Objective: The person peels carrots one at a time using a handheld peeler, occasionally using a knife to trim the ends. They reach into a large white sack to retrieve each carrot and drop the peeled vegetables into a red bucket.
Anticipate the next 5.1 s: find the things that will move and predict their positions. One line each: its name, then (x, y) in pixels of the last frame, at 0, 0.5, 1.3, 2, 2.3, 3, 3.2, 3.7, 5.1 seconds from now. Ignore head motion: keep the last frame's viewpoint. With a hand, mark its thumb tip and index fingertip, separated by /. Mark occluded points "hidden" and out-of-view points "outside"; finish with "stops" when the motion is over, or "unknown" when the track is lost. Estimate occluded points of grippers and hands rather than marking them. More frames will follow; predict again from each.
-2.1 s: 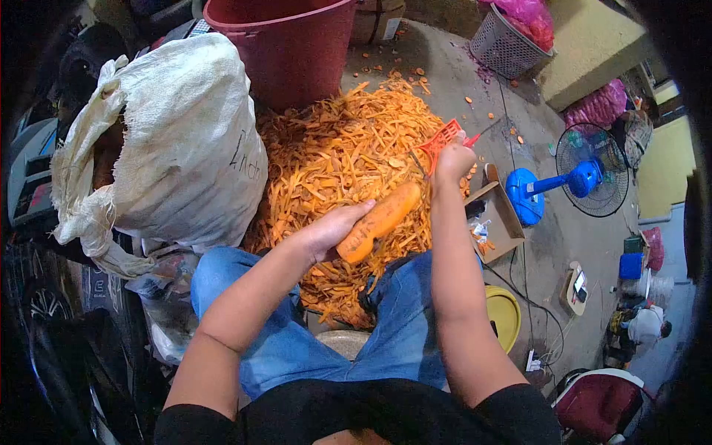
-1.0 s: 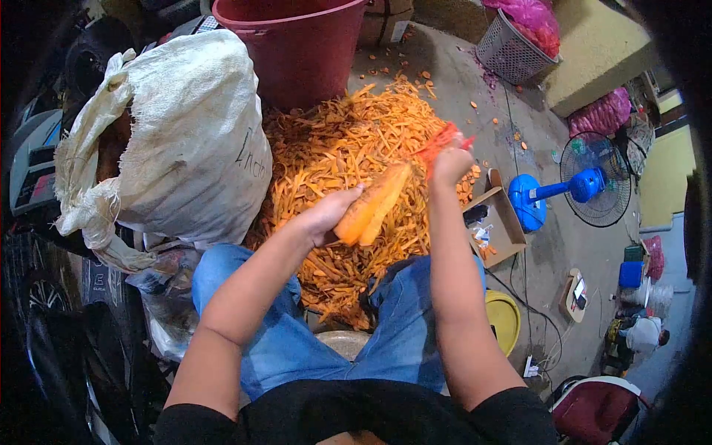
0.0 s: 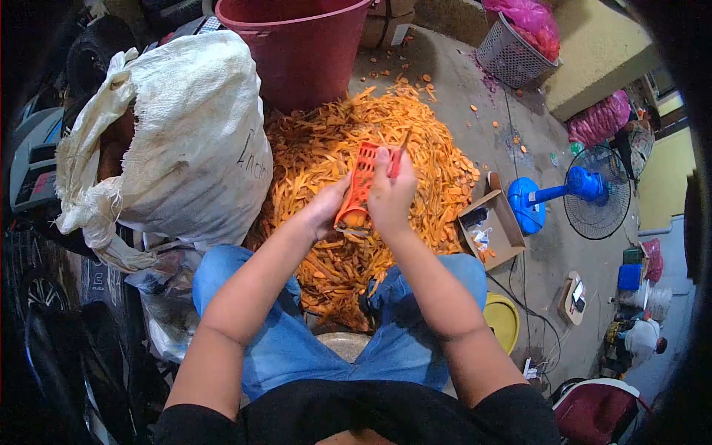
large orange carrot: (355, 214) (367, 206) (371, 220) (378, 220) (355, 212) (340, 183) (344, 186) (370, 215) (371, 211)
orange plastic peeler: (360, 184) (442, 150) (428, 148) (447, 148) (361, 181) (390, 166) (378, 167) (395, 157) (411, 147)
red-handled knife: (399, 154) (492, 142) (467, 136) (488, 139) (399, 145) (417, 127) (418, 132) (430, 141) (446, 135)
left hand: (352, 170)/(373, 181) (360, 184)/(378, 199) (365, 194)/(384, 212) (378, 198)/(392, 220) (348, 169)/(372, 179) (334, 165)/(352, 177) (332, 169)/(355, 177) (361, 188)/(379, 203) (359, 187)/(379, 205)
right hand: (383, 152)/(379, 158) (469, 134)/(457, 140) (454, 129)/(439, 136) (465, 137)/(454, 141) (390, 144)/(386, 153) (391, 138)/(396, 146) (397, 135)/(388, 148) (422, 131)/(415, 139) (436, 127)/(429, 134)

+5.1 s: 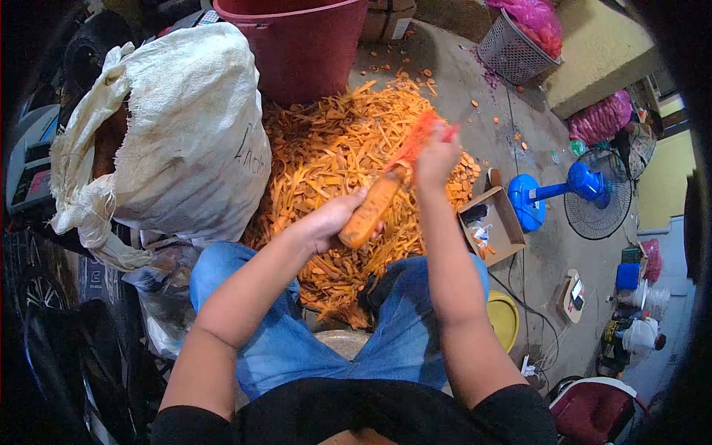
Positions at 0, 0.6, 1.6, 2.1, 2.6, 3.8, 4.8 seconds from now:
large orange carrot: (373, 208) (363, 207) (372, 194) (380, 201) (358, 203) (370, 192) (361, 212)
orange plastic peeler: (414, 142) (381, 159) (435, 137) (430, 137) (364, 171) (437, 141) (378, 157)
red-handled knife: (451, 131) (418, 138) (488, 129) (461, 131) (411, 136) (489, 128) (416, 139)
left hand: (360, 183)/(381, 202) (357, 174)/(377, 192) (364, 177)/(379, 194) (367, 185)/(380, 204) (350, 164)/(374, 172) (360, 175)/(380, 191) (355, 177)/(374, 193)
right hand: (440, 122)/(433, 129) (411, 127)/(406, 139) (464, 120)/(452, 126) (454, 121)/(449, 129) (394, 134)/(385, 142) (463, 124)/(454, 128) (406, 128)/(399, 136)

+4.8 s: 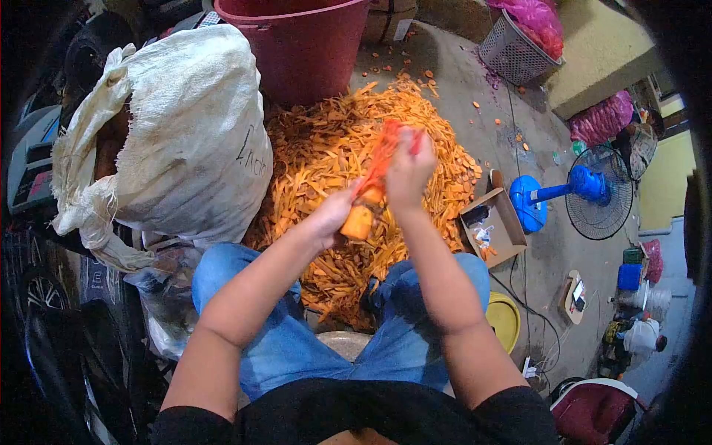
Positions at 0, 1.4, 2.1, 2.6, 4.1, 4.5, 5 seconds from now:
large orange carrot: (363, 214) (342, 164) (325, 162) (329, 159) (328, 172) (355, 158) (351, 164)
orange plastic peeler: (379, 159) (376, 209) (381, 185) (373, 194) (364, 218) (377, 191) (384, 191)
red-handled knife: (417, 141) (369, 169) (384, 148) (370, 159) (362, 167) (400, 137) (378, 148)
left hand: (357, 179)/(375, 195) (365, 181)/(355, 152) (344, 160)/(331, 131) (346, 165)/(333, 147) (331, 141)/(317, 125) (335, 164)/(332, 150) (354, 195)/(355, 172)
right hand: (407, 130)/(400, 138) (369, 183)/(370, 179) (381, 154)/(388, 149) (375, 169)/(376, 158) (346, 181)/(343, 185) (381, 152)/(373, 149) (385, 161)/(384, 148)

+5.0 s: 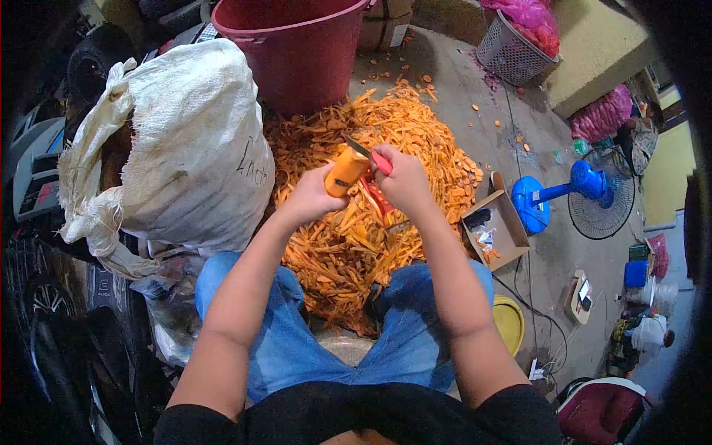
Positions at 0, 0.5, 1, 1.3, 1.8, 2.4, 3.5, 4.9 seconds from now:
large orange carrot: (345, 172) (344, 168) (344, 177) (380, 234) (322, 165) (331, 171) (342, 182) (337, 178)
orange plastic peeler: (378, 198) (382, 201) (382, 203) (391, 198) (361, 204) (367, 215) (375, 220) (384, 209)
red-handled knife: (370, 156) (369, 169) (375, 170) (388, 168) (348, 169) (345, 178) (357, 180) (374, 168)
left hand: (349, 202)/(349, 180) (343, 196)/(340, 173) (337, 202)/(338, 176) (363, 237)/(372, 217) (338, 193)/(331, 177) (341, 198)/(337, 190) (349, 205)/(348, 195) (354, 195)/(346, 170)
right hand: (378, 168)/(377, 156) (381, 177)/(381, 167) (379, 176)/(377, 167) (386, 185)/(390, 181) (360, 182)/(372, 178) (364, 184)/(370, 180) (373, 193)/(382, 189) (382, 185)/(386, 180)

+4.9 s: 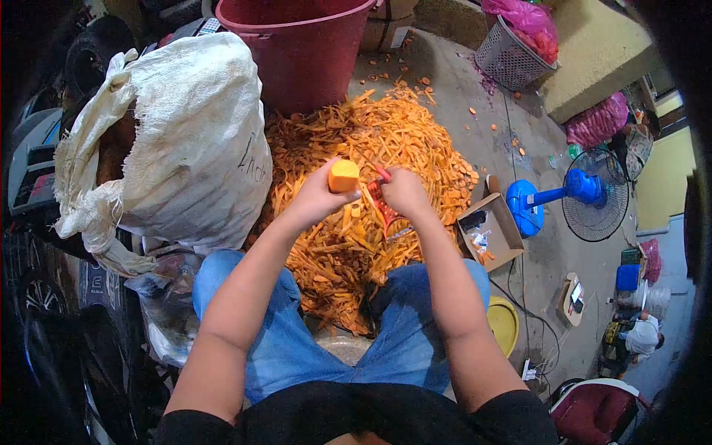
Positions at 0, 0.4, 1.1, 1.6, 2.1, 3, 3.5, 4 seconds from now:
large orange carrot: (343, 177) (343, 178) (301, 141) hidden hidden hidden hidden hidden
orange plastic peeler: (386, 209) (366, 221) (391, 195) (393, 200) stops
red-handled knife: (377, 168) (384, 165) (395, 161) (393, 166) (384, 167) stops
left hand: (359, 195)/(351, 169) (357, 181)/(350, 161) (305, 164)/(299, 141) (152, 146)/(158, 146) (173, 152)/(183, 156) (98, 128)/(136, 116) (120, 144)/(118, 144) (176, 153)/(178, 146)
right hand: (385, 186)/(388, 181) (355, 204)/(358, 203) (393, 173)/(395, 172) (392, 175)/(395, 175) (387, 181)/(390, 179) stops

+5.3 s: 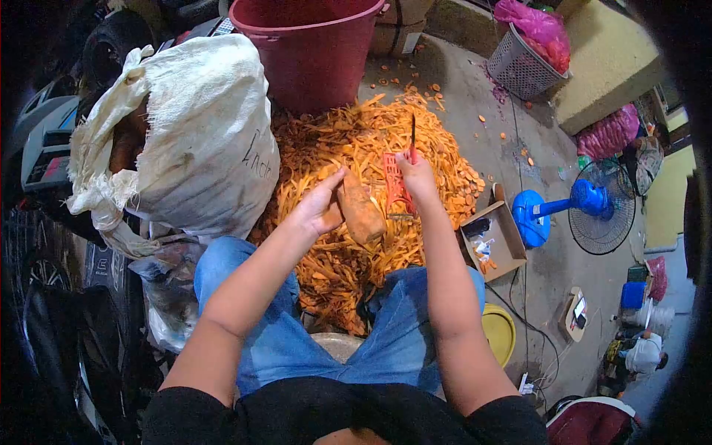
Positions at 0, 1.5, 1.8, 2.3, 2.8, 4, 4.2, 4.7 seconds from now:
orange plastic peeler: (397, 184) (361, 186) (360, 188) (374, 173) (430, 159) (434, 158) (387, 165) (433, 161)
red-handled knife: (413, 141) (404, 142) (402, 143) (423, 136) (469, 144) (471, 146) (436, 134) (473, 150)
thick orange carrot: (358, 207) (352, 211) (353, 214) (354, 212) (361, 218) (366, 231) (353, 204) (367, 226)
left hand: (341, 170)/(359, 176) (342, 179)/(363, 181) (346, 181)/(367, 185) (347, 182)/(369, 190) (357, 186)/(377, 201) (366, 197)/(383, 216) (350, 177)/(369, 189) (363, 195)/(378, 215)
right hand: (397, 155)/(397, 165) (381, 149)/(376, 157) (380, 150)/(375, 159) (399, 141)/(391, 149) (446, 145)/(438, 153) (450, 141)/(444, 150) (409, 138)/(402, 147) (453, 147)/(445, 151)

